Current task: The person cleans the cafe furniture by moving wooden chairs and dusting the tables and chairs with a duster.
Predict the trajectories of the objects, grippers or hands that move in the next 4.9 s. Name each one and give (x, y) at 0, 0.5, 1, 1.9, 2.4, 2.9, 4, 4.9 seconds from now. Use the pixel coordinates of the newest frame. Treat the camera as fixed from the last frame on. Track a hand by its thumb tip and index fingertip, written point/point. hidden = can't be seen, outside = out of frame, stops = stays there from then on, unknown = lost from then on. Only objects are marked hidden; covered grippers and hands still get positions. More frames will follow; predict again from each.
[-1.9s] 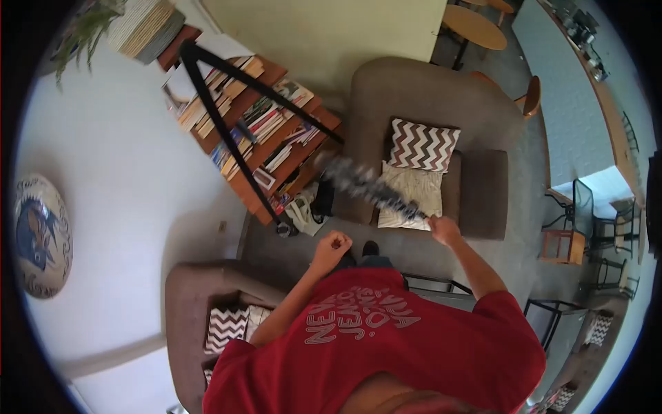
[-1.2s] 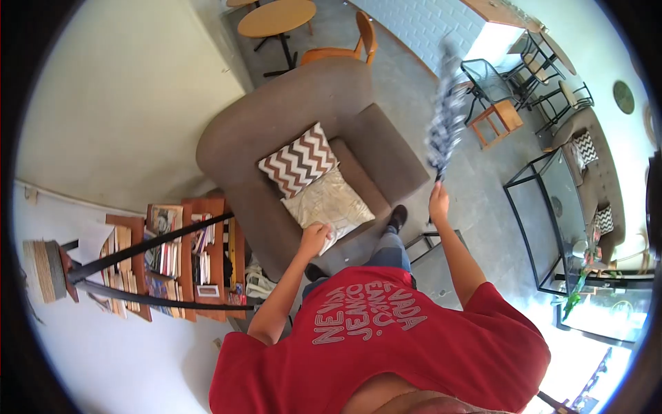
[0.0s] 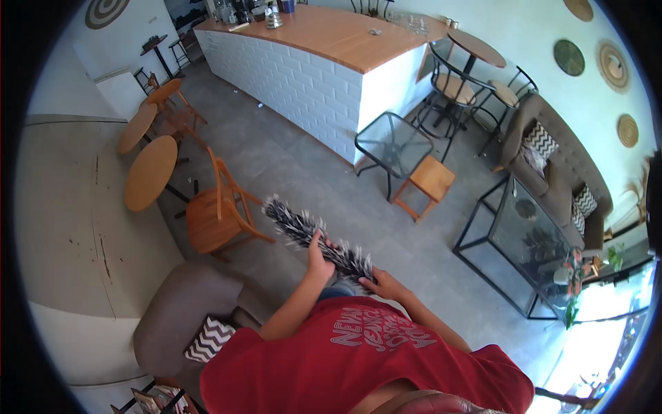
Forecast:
black and white feather duster: (323, 245) (358, 109) (349, 60) (330, 40) (324, 23) (332, 17) (315, 14) (378, 34)
left hand: (318, 230)/(324, 236) (312, 133)/(318, 133) (332, 91)/(337, 95) (279, 51)/(280, 53) (276, 27)/(271, 27) (263, 26)/(261, 27) (261, 21)/(262, 22) outside
right hand: (361, 280)/(366, 274) (388, 141)/(393, 146) (379, 68)/(382, 70) (347, 50)/(352, 52) (316, 33)/(321, 36) (330, 29)/(331, 32) (313, 22)/(316, 24) (363, 51)/(365, 55)

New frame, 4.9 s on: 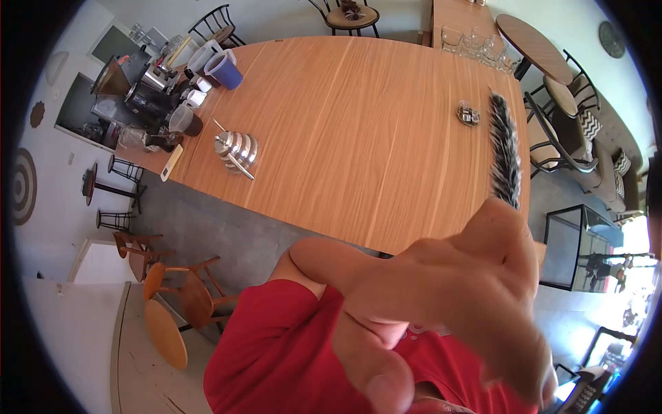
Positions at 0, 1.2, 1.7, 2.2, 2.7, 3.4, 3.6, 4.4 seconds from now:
black and white feather duster: (505, 157) (399, 194) (365, 212) (251, 230) (192, 204) (166, 187) (200, 202) (128, 267)
left hand: outside/(501, 401) (309, 221)/(298, 210) (245, 264)/(240, 252) (218, 275)/(215, 267) (196, 263)/(196, 258) (165, 234)/(168, 233) (165, 241)/(168, 242) (171, 289)/(176, 291)
right hand: (506, 239)/(506, 238) (476, 237)/(486, 241) (411, 284)/(424, 287) (294, 265)/(310, 268) (214, 216)/(228, 222) (184, 197)/(194, 202) (209, 201)/(212, 208) (139, 244)/(141, 238)

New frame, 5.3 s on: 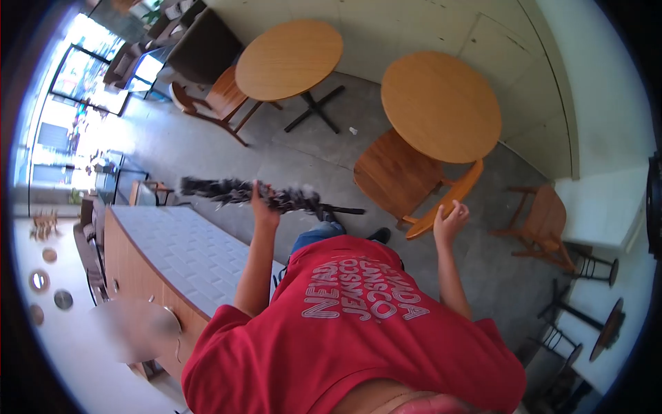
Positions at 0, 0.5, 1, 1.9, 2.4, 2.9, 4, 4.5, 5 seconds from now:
black and white feather duster: (264, 196) (278, 144) (310, 115) (391, 92) (390, 97) (432, 90) (431, 96) (433, 95) (362, 122)
round wooden pedestal table: (441, 107) (441, 107) (441, 107) (454, 107) (456, 113) (483, 128) (484, 126) (483, 129) (480, 121)
left hand: (254, 182)/(264, 185) (292, 142)/(296, 148) (320, 122)/(322, 120) (403, 93)/(396, 92) (402, 98)/(396, 98) (442, 95)/(436, 92) (440, 96)/(438, 94) (443, 97)/(439, 95) (371, 124)/(363, 122)
right hand: (439, 205)/(450, 201) (447, 208)/(448, 216) (432, 210)/(435, 215) (489, 149)/(480, 155) (502, 143)/(492, 153) (518, 174)/(507, 179) (511, 177)/(498, 179) (505, 180)/(493, 180) (447, 202)/(448, 208)

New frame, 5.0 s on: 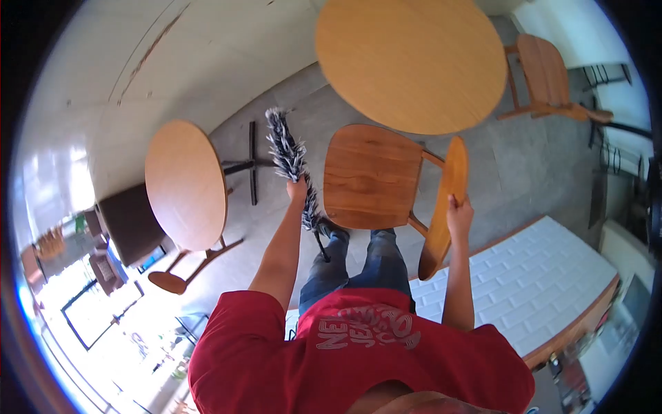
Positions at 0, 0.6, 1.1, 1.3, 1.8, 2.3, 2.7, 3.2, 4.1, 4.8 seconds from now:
black and white feather duster: (295, 176) (313, 187) (280, 206) (274, 200) (267, 176) (267, 238) (245, 306) (189, 247) (191, 236) (209, 262)
wooden chair with curved backrest: (383, 181) (359, 183) (312, 178) (301, 166) (289, 145) (280, 146) (280, 146) (280, 146) (280, 146) (274, 155)
left hand: (303, 170)/(296, 171) (318, 178)/(318, 177) (279, 197)/(282, 196) (272, 189)/(276, 188) (264, 166)/(265, 170) (272, 246)/(271, 247) (247, 303)/(250, 304) (183, 241)/(188, 247) (194, 229)/(202, 232) (202, 255)/(205, 252)
right hand: (450, 195)/(455, 194) (430, 198)/(438, 194) (340, 171)/(352, 171) (319, 135)/(330, 134) (308, 88)/(318, 84) (274, 215)/(274, 209) (233, 225)/(242, 228) (226, 178)/(239, 172) (210, 147)/(225, 141) (272, 156)/(282, 140)

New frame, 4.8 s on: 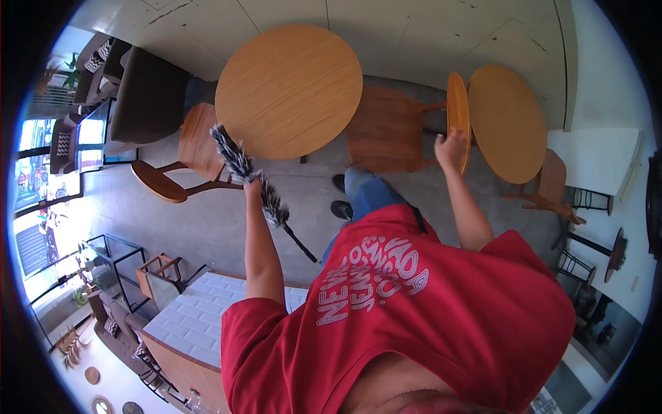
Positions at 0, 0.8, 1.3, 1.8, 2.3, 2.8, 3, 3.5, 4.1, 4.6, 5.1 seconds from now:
black and white feather duster: (257, 184) (286, 226) (286, 226) (332, 198) (467, 167) (484, 153) (492, 158) (492, 165) (524, 188) (534, 199) (530, 236)
wooden chair with curved backrest: (395, 129) (400, 109) (400, 108) stops
wooden chair with curved backrest: (551, 184) (551, 184) (551, 184) (551, 184) (551, 184) (551, 184) (551, 184) (558, 185) (557, 188) (554, 198) (557, 179)
left hand: (256, 172)/(255, 172) (293, 227)/(289, 232) (297, 234)/(293, 240) (335, 212)/(333, 206) (465, 182)/(465, 179) (490, 158)/(481, 155) (498, 164)/(490, 161) (498, 168)/(489, 167) (528, 185)/(521, 188) (537, 203)/(531, 205) (533, 239)/(527, 243)
right hand: (441, 134)/(454, 130) (461, 139)/(464, 142) (462, 133)/(468, 139) (473, 213)/(469, 225) (545, 168)/(542, 174) (545, 156)/(540, 160) (549, 160)/(545, 163) (578, 214)/(578, 225) (572, 219)/(574, 225) (577, 231)/(580, 228) (584, 196)/(586, 190)

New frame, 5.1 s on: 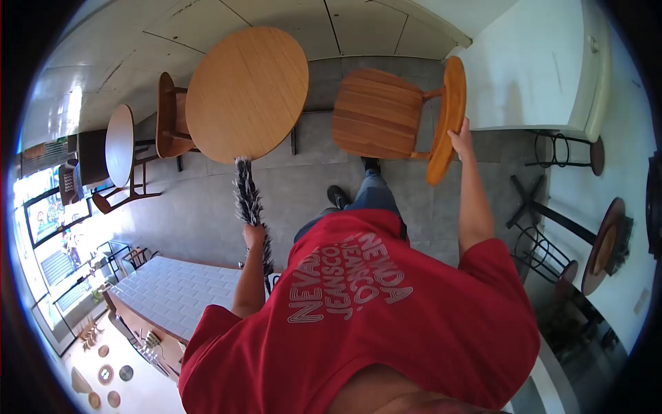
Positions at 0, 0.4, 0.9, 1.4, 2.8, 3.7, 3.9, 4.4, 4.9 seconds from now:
black and white feather duster: (252, 217) (265, 205) (266, 226) (249, 239) (189, 259) (120, 228) (114, 231) (92, 217) (96, 197)
wooden chair with curved backrest: (174, 119) (174, 119) (174, 119) (174, 119) (156, 130) (121, 152) stops
wooden chair with curved backrest: (386, 116) (351, 102) (338, 96) (311, 85) stops
wooden chair with curved backrest: (119, 193) (119, 193) (119, 193) (119, 193) (119, 193) (119, 193) (119, 193) (110, 181) (114, 180)
left hand: (259, 222)/(255, 226) (271, 208)/(268, 212) (274, 229)/(273, 237) (254, 240)/(257, 247) (189, 257)/(195, 264) (121, 230)/(124, 233) (115, 233)/(118, 236) (91, 214)/(94, 215) (97, 202)/(95, 201)
right hand: (450, 130)/(460, 116) (408, 96)/(416, 80) (384, 77)/(392, 62) (260, 159)/(255, 145) (160, 121)/(166, 104) (125, 196)/(126, 190) (116, 199)/(119, 196) (98, 209)/(105, 205) (104, 211)/(104, 204)

